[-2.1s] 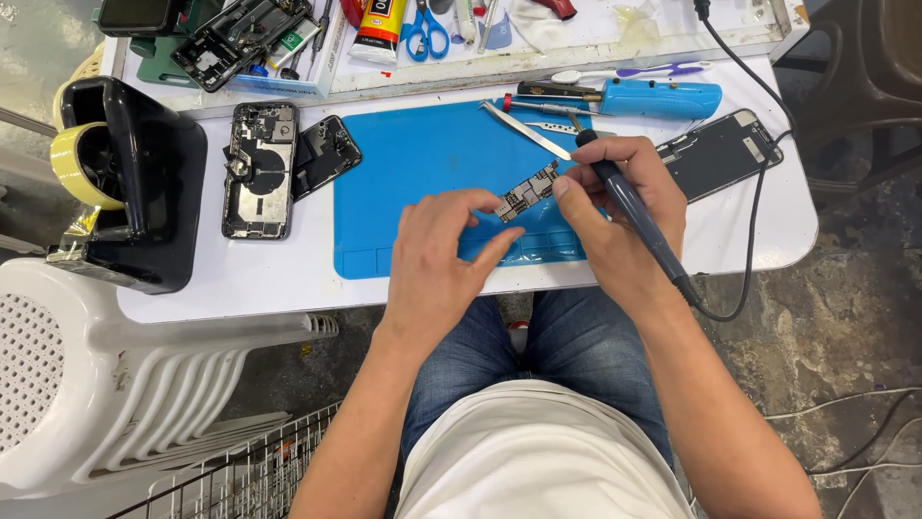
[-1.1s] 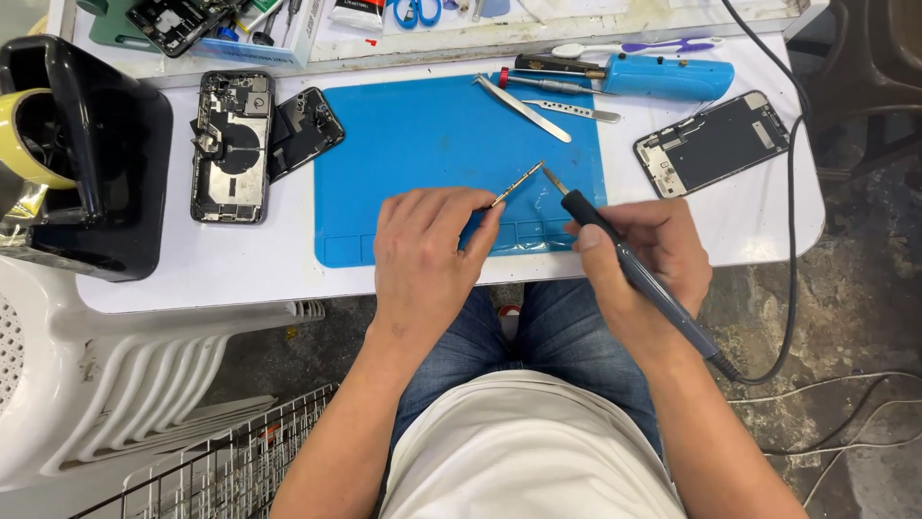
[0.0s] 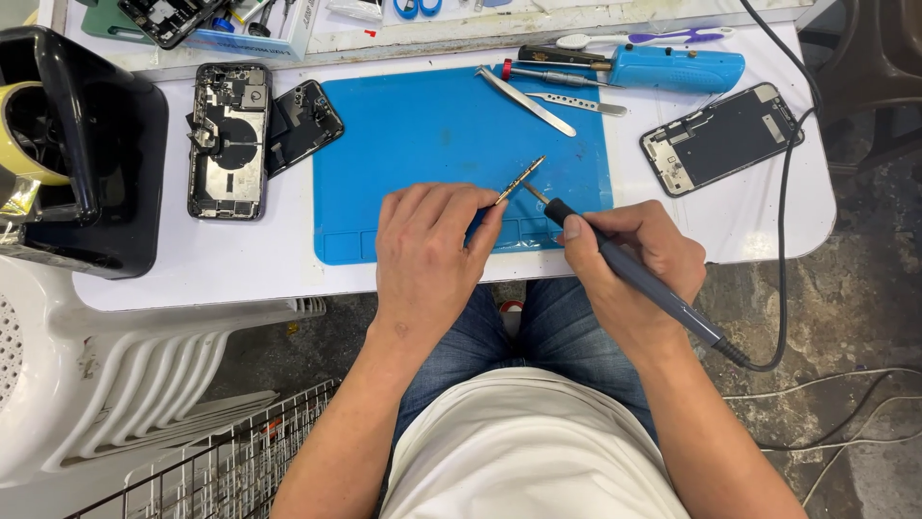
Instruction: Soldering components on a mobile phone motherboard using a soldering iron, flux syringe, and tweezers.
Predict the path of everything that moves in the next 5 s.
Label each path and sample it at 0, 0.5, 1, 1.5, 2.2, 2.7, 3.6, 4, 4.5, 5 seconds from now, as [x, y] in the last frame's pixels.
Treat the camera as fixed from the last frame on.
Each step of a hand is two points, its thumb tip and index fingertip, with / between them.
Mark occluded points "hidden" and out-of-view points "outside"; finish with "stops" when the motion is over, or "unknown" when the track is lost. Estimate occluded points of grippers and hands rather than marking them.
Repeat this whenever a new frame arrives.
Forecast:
dark grey soldering iron: [637, 274] [861, 123] hidden hidden hidden hidden hidden hidden hidden hidden
motherboard layer with narrow tab: [520, 180] [520, 176] [518, 173] [521, 180] [534, 201] [523, 195] stops
motherboard layer with SIM slot: [520, 180] [520, 176] [518, 173] [521, 180] [534, 204] [523, 198] stops
curved steel tweezers: [527, 102] [527, 102] [527, 102] [527, 102] [527, 102] [528, 102] [588, 186] [572, 214] stops
left hand: [499, 206]/[496, 198] [499, 205]/[492, 203] [498, 203]/[494, 192] [497, 204]/[494, 191] [480, 205]/[499, 209] [476, 197]/[489, 198] [493, 210]/[494, 193] stops
right hand: [573, 222]/[590, 223] [796, 90]/[781, 50] unknown

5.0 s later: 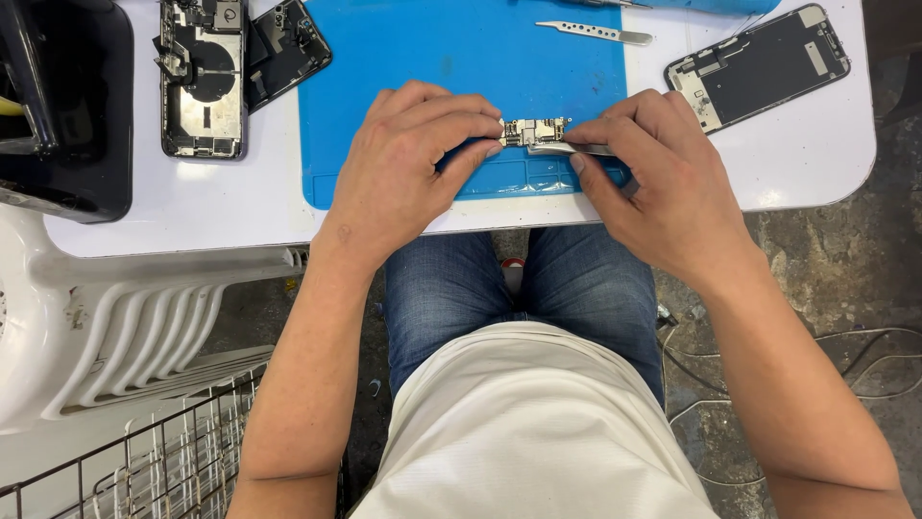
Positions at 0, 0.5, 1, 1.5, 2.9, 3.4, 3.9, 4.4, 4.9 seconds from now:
curved steel tweezers: [579, 148] [594, 146] [624, 126] [611, 132] [610, 129] stops
right hand: [580, 155]/[572, 137] [602, 155]/[595, 132] [640, 138]/[630, 122] [608, 134]/[604, 120] [608, 132]/[606, 119] [606, 132]/[605, 117] [611, 129]/[608, 117] [604, 132]/[601, 113] [609, 129]/[599, 109]

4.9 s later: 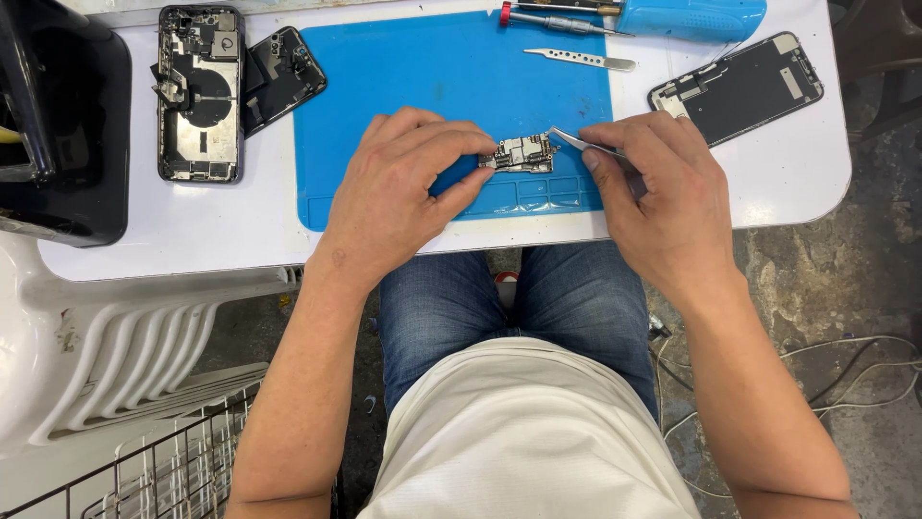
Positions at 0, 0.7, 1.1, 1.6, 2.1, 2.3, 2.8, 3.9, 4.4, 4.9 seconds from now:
motherboard layer with narrow tab: [520, 150] [519, 150] [518, 151] [514, 151] [511, 121] [517, 141] [518, 140] [516, 102] [514, 94] [514, 91]
curved steel tweezers: [595, 147] [542, 173] [535, 172] [537, 170] [540, 126] [542, 88] [582, 169] [604, 158] [606, 154] [595, 152]
left hand: [490, 171]/[492, 151] [489, 170]/[491, 159] [488, 170]/[491, 160] [497, 182]/[490, 150] [495, 172]/[479, 94] [489, 170]/[476, 93] [474, 146]/[492, 121] [471, 101]/[489, 72] [475, 80]/[493, 79] [478, 69]/[494, 68]
right hand: [596, 153]/[586, 134] [560, 176]/[544, 161] [558, 177]/[541, 165] [569, 170]/[543, 163] [569, 123]/[546, 117] [558, 84]/[540, 79] [598, 177]/[579, 156] [615, 165]/[606, 133] [620, 160]/[613, 131] [620, 158]/[608, 135]

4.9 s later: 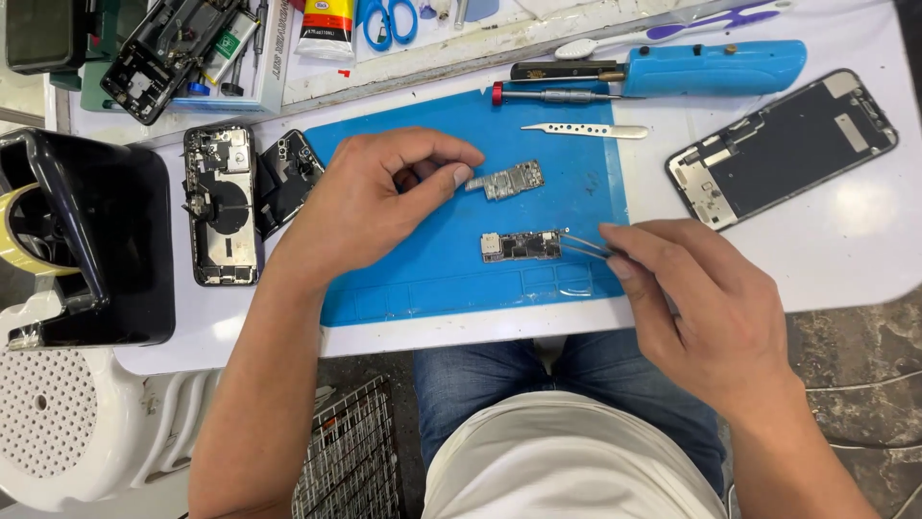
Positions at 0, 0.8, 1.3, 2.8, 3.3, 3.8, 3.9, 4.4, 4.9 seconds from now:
motherboard layer with narrow tab: [509, 180] [508, 187] [443, 148] stops
curved steel tweezers: [596, 249] [595, 262] [609, 254] [617, 213] [604, 214] [594, 219] [592, 219] [586, 230] [589, 240]
left hand: [464, 173]/[483, 164] [499, 200]/[493, 176] [409, 203]/[417, 178] [493, 257]/[480, 217] [490, 251]/[479, 226] [486, 258]/[475, 232] [487, 259]/[476, 231] [485, 266]/[475, 237] [485, 269]/[476, 239]
right hand: [625, 256]/[609, 231] [625, 283]/[607, 246] [634, 263]/[618, 240] [638, 232]/[637, 203] [624, 228]/[623, 205] [615, 228]/[610, 207] [615, 227]/[609, 209] [613, 238]/[605, 217] [613, 243]/[604, 225]

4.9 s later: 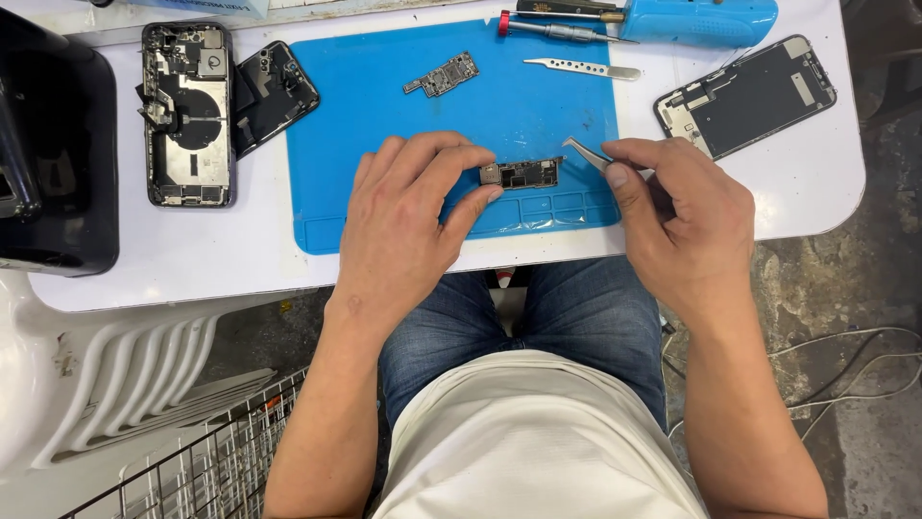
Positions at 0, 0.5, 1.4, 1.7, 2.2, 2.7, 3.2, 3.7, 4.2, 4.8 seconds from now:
curved steel tweezers: [598, 161] [596, 161] [596, 158] [598, 156] [583, 83] [551, 66] [572, 66] stops
right hand: [619, 166]/[609, 152] [618, 167]/[608, 153] [619, 166]/[608, 152] [619, 166]/[609, 151] [604, 90]/[586, 68] [567, 65]/[571, 61] [592, 134]/[584, 127] [598, 208]/[589, 201] [599, 199]/[591, 194] [598, 197]/[590, 192]

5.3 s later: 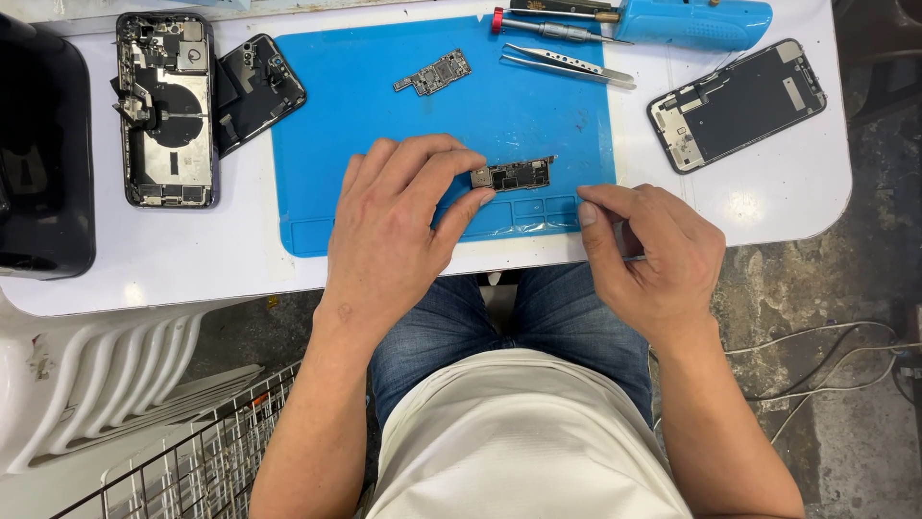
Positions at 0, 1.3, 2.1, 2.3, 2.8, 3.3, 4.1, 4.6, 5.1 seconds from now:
motherboard layer with SIM slot: [510, 176] [511, 176] [511, 175] [512, 174] [511, 173] [495, 159] [484, 169] [493, 162] [510, 159]
slim silver precision knife: hidden hidden hidden hidden hidden outside outside outside [724, 17]
left hand: [490, 192]/[478, 163] [490, 191]/[479, 162] [490, 191]/[479, 162] [490, 191]/[478, 162] [492, 192]/[479, 161] [473, 180]/[464, 150] [464, 188]/[461, 140] [472, 180]/[467, 144] [457, 143]/[460, 111]
right hand: [592, 203]/[583, 198] [591, 202]/[584, 197] [590, 200]/[584, 196] [591, 201]/[583, 197] [593, 202]/[586, 196] [589, 206]/[581, 195] outside outside [725, 7]/outside

